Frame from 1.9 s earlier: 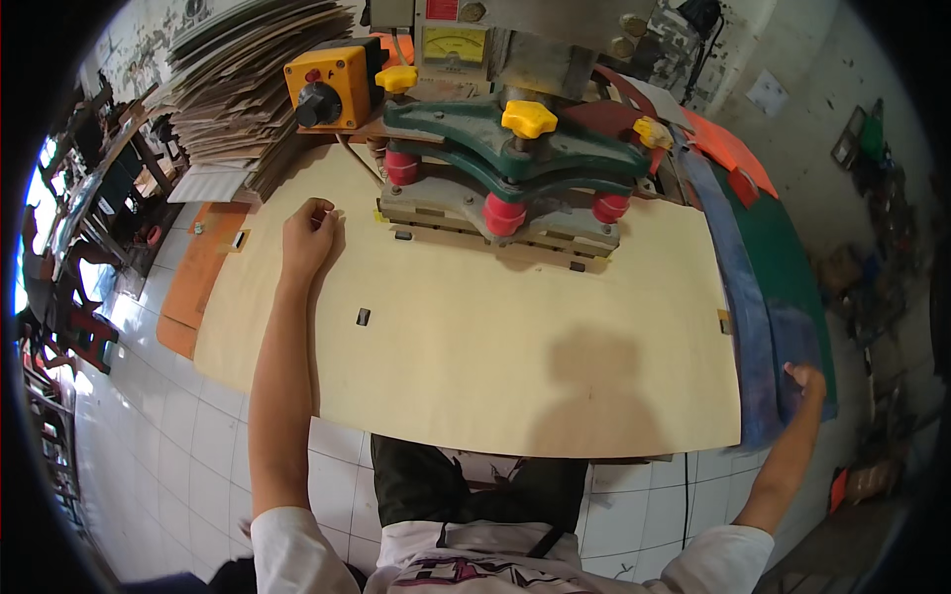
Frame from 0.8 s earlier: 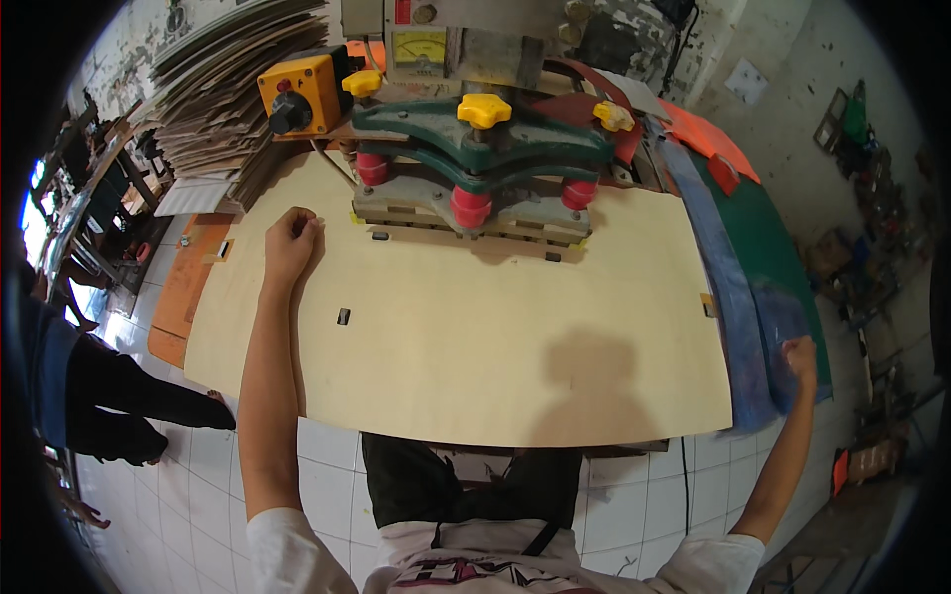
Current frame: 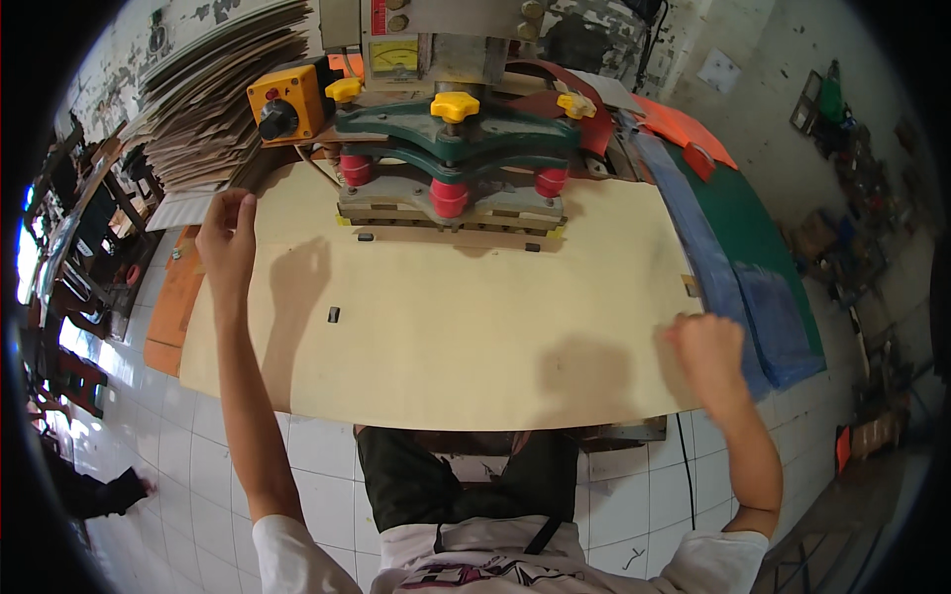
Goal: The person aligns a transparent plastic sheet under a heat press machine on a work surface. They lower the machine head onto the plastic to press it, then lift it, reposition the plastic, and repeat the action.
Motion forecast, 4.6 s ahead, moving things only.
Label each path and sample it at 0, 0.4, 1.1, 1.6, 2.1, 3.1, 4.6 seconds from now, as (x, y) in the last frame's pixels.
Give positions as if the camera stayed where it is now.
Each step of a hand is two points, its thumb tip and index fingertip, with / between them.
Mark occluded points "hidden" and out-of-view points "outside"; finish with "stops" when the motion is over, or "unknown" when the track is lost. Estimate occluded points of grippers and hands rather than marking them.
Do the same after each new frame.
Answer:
clear rectangular plastic sheet: (698, 330) (526, 361) (482, 361) (478, 348) (462, 344) (428, 351) (447, 340)
left hand: (246, 199)/(244, 199) (463, 410)/(473, 375) (416, 372)/(404, 358) (399, 362)/(397, 349) (377, 335)/(375, 325) (351, 294)/(355, 272) (345, 287)/(348, 267)
right hand: (674, 332)/(682, 334) (517, 397)/(501, 357) (578, 388)/(578, 347) (698, 259)/(713, 248) (582, 352)/(578, 313) (511, 356)/(509, 319) (525, 340)/(525, 315)

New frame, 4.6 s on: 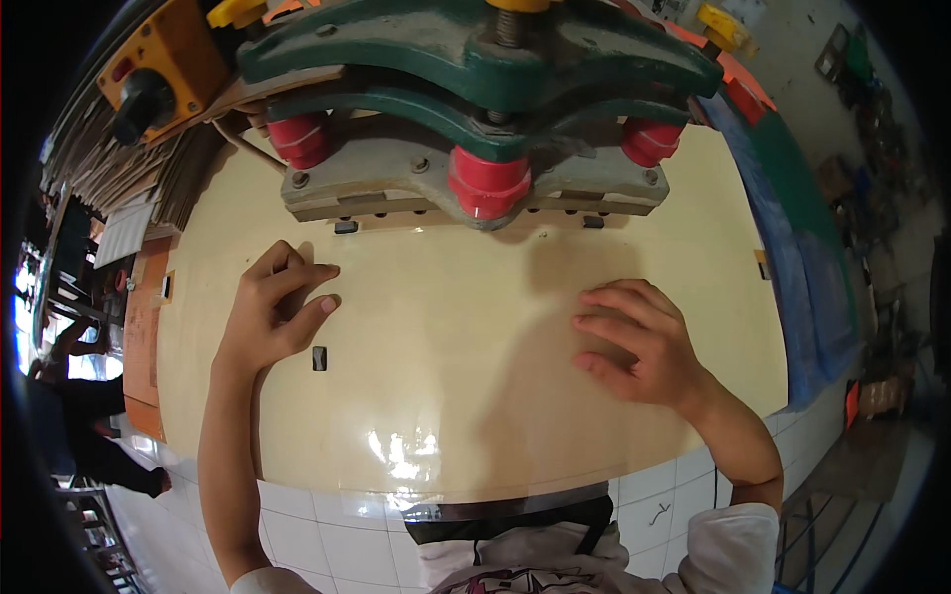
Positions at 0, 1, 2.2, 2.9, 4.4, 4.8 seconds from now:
clear rectangular plastic sheet: (483, 371) (466, 372) (464, 371) (473, 378) (474, 364) (478, 369)
left hand: (329, 305)/(329, 274) (338, 302)/(338, 264) (339, 299)/(336, 261) (312, 286)/(307, 281) (335, 301)/(339, 270) (329, 299)/(336, 271)
right hand: (587, 357)/(587, 327) (593, 350)/(595, 318) (594, 345)/(596, 318) (636, 316)/(646, 324) (596, 332)/(597, 310) (597, 335)/(598, 310)

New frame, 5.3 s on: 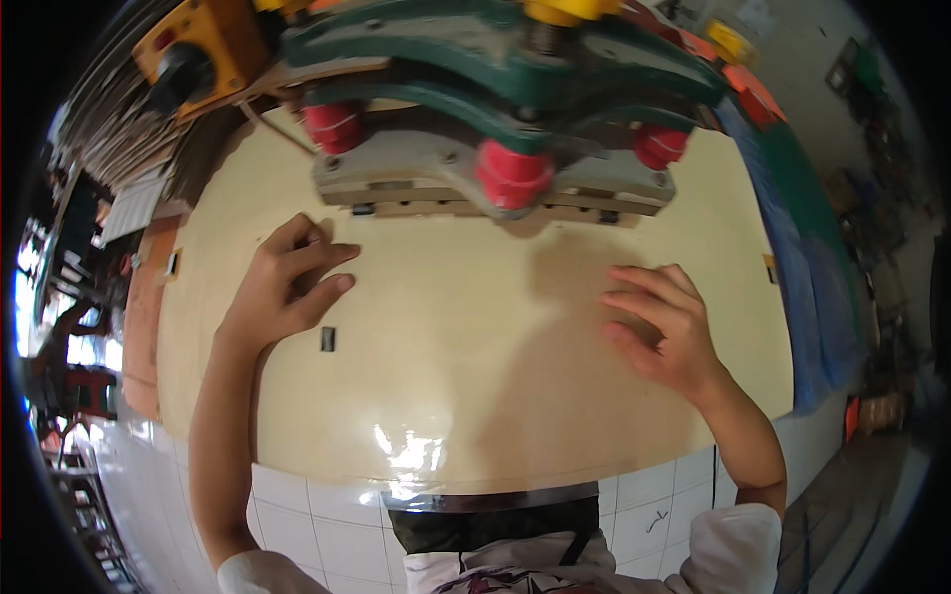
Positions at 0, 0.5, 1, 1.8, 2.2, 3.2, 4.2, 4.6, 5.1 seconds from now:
clear rectangular plastic sheet: (487, 364) (484, 359) (489, 356) (500, 362) (497, 347) stops
long clear plastic strip: hidden hidden hidden hidden (799, 286) (696, 452) (586, 421) (527, 465) (523, 456)
left hand: (344, 285)/(349, 253) (353, 283)/(359, 253) (355, 280)/(361, 246) (337, 260)/(336, 256) (330, 257)/(329, 255) (525, 574)/(545, 541) (530, 471)/(540, 410) (494, 476)/(480, 388) (501, 480)/(496, 394)
right hand: (615, 329)/(615, 301) (618, 324)/(621, 299) (624, 320)/(624, 294) (650, 315)/(652, 292) (809, 345)/(824, 332) (904, 410)/(908, 380) (801, 197)/(802, 199) (746, 128)/(740, 112) (714, 102)/(713, 96)

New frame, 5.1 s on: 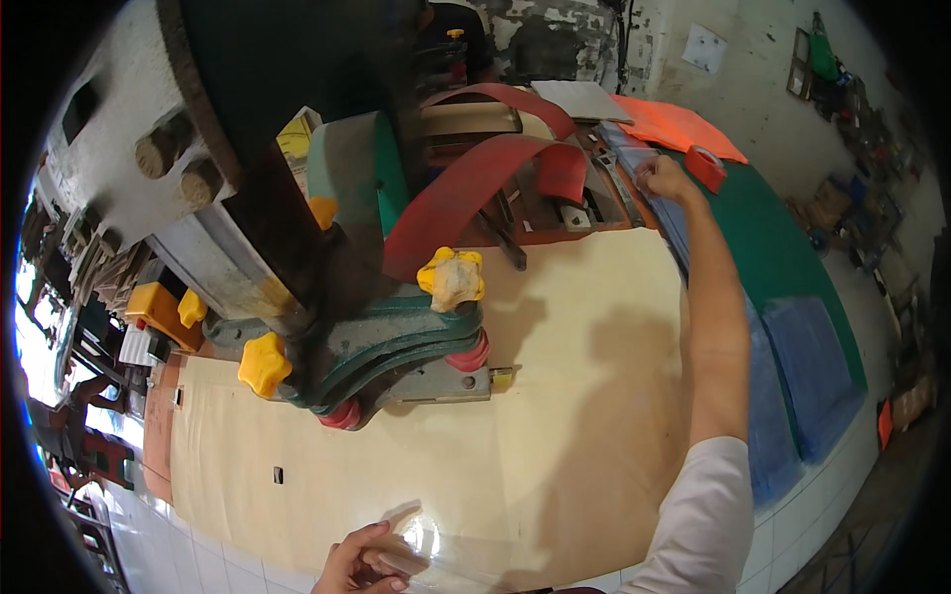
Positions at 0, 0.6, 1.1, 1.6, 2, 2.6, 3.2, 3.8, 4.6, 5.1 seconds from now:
long clear plastic strip: (468, 561) (478, 563) (482, 563) (484, 562) (505, 555) (520, 554) (519, 590) (559, 575) (536, 568) (500, 515)
left hand: (402, 583)/(386, 524) (405, 585)/(395, 533) (407, 584)/(396, 533) (403, 587)/(398, 539) (409, 574)/(405, 539) outside outside outside outside (173, 501)/(186, 506)
right hand: (642, 178)/(641, 171) (638, 151)/(631, 124) (650, 192)/(644, 182) (631, 158)/(624, 125) (665, 246)/(649, 230) outside (710, 529)/(699, 523) (862, 407)/(860, 395) (891, 380)/(889, 370) (841, 405)/(837, 394)

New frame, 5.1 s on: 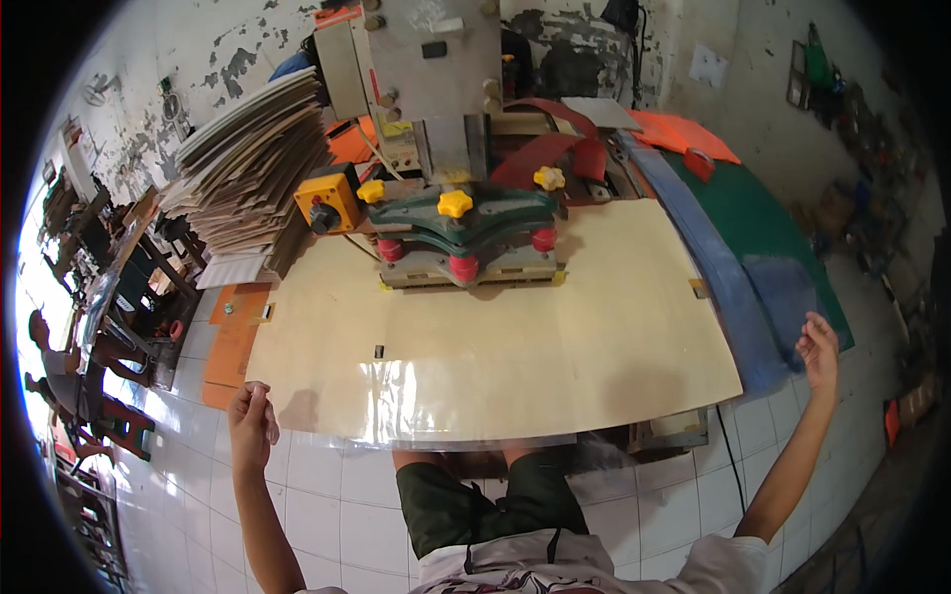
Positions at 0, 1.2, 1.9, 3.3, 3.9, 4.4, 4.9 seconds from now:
long clear plastic strip: (550, 404) (480, 409) hidden hidden hidden hidden hidden
roll of tape: hidden hidden hidden hidden hidden (229, 145) (322, 337)
left hand: (255, 386)/(266, 393) (252, 351)/(258, 366) (281, 47)/(279, 35) (334, 8)/(334, 4) outside (191, 189)/(195, 168) (276, 312)/(283, 297)
right hand: (812, 320)/(809, 314) (771, 300)/(768, 299) (654, 325)/(652, 318) (627, 361)/(626, 356) (627, 358)/(628, 355) (621, 350)/(620, 349) (630, 351)/(629, 348)

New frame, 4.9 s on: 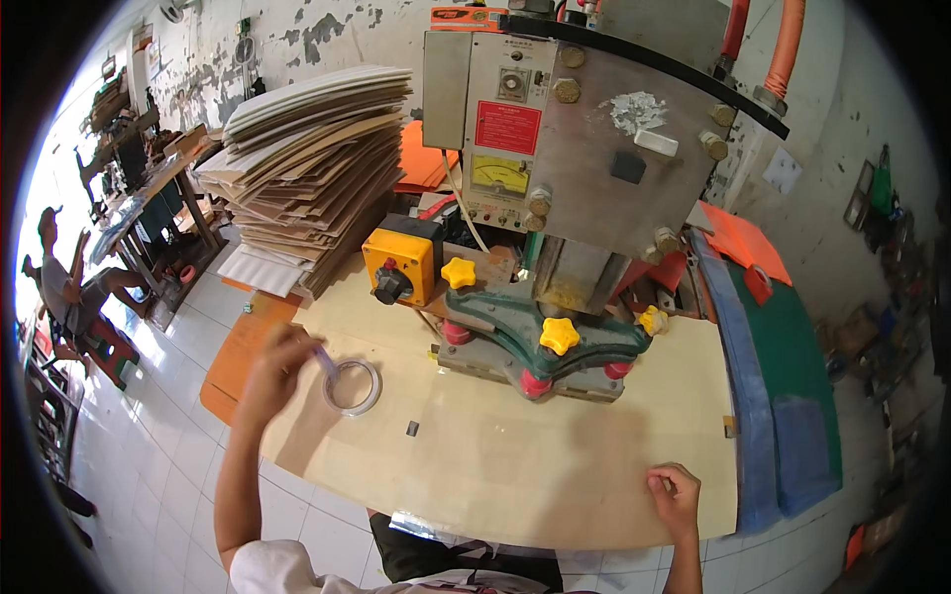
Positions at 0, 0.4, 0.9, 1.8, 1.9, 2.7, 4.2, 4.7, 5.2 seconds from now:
roll of tape: (352, 388) (368, 383) (368, 383) (360, 378) (354, 375) (261, 564) (290, 587) outside hidden
left hand: (310, 354)/(321, 342) outside (474, 2)/(465, 5) (381, 405)/(368, 387) (370, 397)/(359, 386) (266, 571)/(266, 569) outside/(280, 591) (313, 591)/(324, 585) (152, 473)/(150, 472)
right hand: (654, 478)/(654, 474) (656, 478)/(655, 474) (658, 479)/(658, 478) (629, 486)/(628, 482) (585, 504)/(586, 499) (431, 582)/(416, 566) (472, 563)/(462, 550) (476, 572)/(469, 558) (471, 583)/(463, 570)

